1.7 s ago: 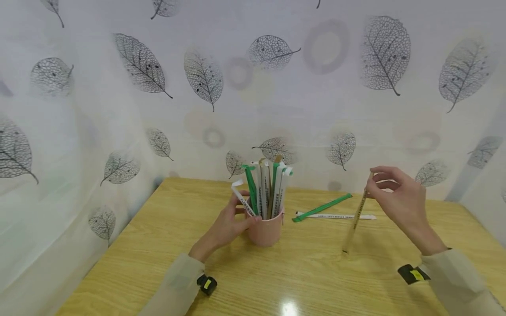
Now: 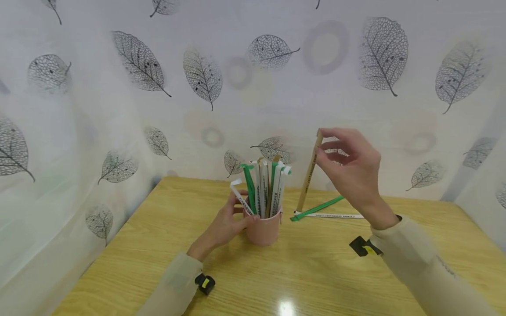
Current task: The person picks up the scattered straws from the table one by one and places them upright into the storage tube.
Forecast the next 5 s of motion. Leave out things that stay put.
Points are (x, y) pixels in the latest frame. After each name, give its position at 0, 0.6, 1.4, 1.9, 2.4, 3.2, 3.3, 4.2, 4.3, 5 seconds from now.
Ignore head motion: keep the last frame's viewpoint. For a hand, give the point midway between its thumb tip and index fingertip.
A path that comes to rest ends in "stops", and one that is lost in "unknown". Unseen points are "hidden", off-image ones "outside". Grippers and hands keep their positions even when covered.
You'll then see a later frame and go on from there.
brown paper-wrapped straw: (309, 171) (284, 176) (279, 197) (278, 201) (259, 205) stops
green wrapped straw: (319, 207) (319, 207) (319, 207) (319, 207) (319, 207) (319, 207) (318, 206) (342, 220) (341, 217) (335, 196)
right hand: (320, 143) (292, 150) (282, 181) (280, 190) (302, 176) (338, 196) (336, 199) (349, 188) (349, 185) (342, 165)

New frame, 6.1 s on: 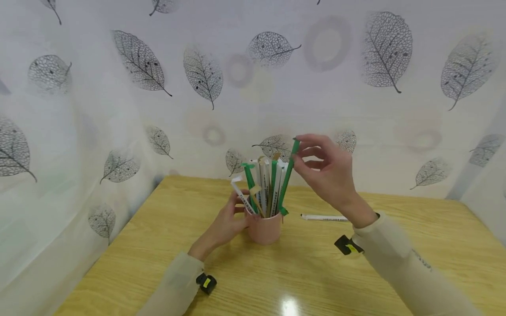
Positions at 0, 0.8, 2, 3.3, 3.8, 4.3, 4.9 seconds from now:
green wrapped straw: (288, 176) (281, 198) (272, 198) stops
white paper-wrapped straw: (337, 218) (337, 218) (337, 218) (338, 219) (356, 232) (358, 222) (336, 195)
right hand: (296, 150) (285, 181) (318, 191) (371, 222) (374, 203) (371, 179) (350, 156)

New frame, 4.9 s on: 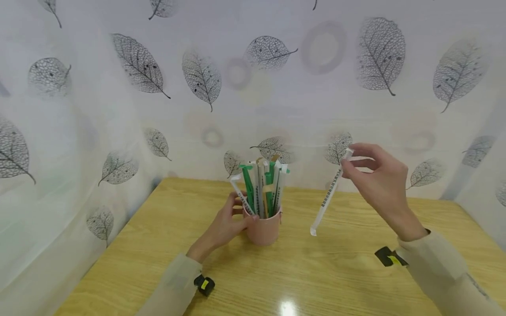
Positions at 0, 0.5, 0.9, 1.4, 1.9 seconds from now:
white paper-wrapped straw: (330, 192) (303, 173) (286, 182) (277, 198) hidden
right hand: (346, 157) (316, 142) (297, 154) (281, 180) unknown

